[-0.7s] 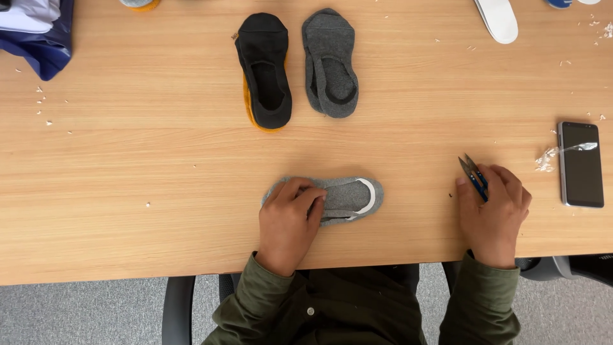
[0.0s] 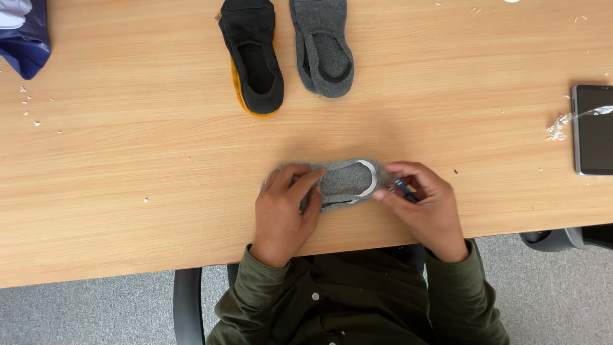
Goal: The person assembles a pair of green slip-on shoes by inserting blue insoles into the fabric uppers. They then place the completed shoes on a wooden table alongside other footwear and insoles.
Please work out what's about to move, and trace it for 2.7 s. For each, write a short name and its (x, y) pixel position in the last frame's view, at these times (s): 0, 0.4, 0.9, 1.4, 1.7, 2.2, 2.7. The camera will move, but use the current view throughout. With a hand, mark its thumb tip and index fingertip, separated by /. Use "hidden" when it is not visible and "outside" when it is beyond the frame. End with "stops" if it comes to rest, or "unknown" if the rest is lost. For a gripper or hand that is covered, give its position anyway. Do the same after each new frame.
blue thread snips: (402, 188) (361, 194) (351, 193) (348, 193) (368, 187) (421, 161) (426, 167)
left hand: (315, 186)/(321, 175) (316, 180)/(320, 178) (318, 180)/(318, 180) (320, 180)/(320, 180) (288, 173)/(294, 169) (271, 174)/(277, 163) (292, 211)/(306, 190)
right hand: (376, 193)/(390, 164) (346, 191)/(341, 175) (339, 191)/(335, 181) (338, 190)/(332, 182) (349, 184)/(344, 168) (414, 153)/(420, 142) (361, 204)/(356, 187)

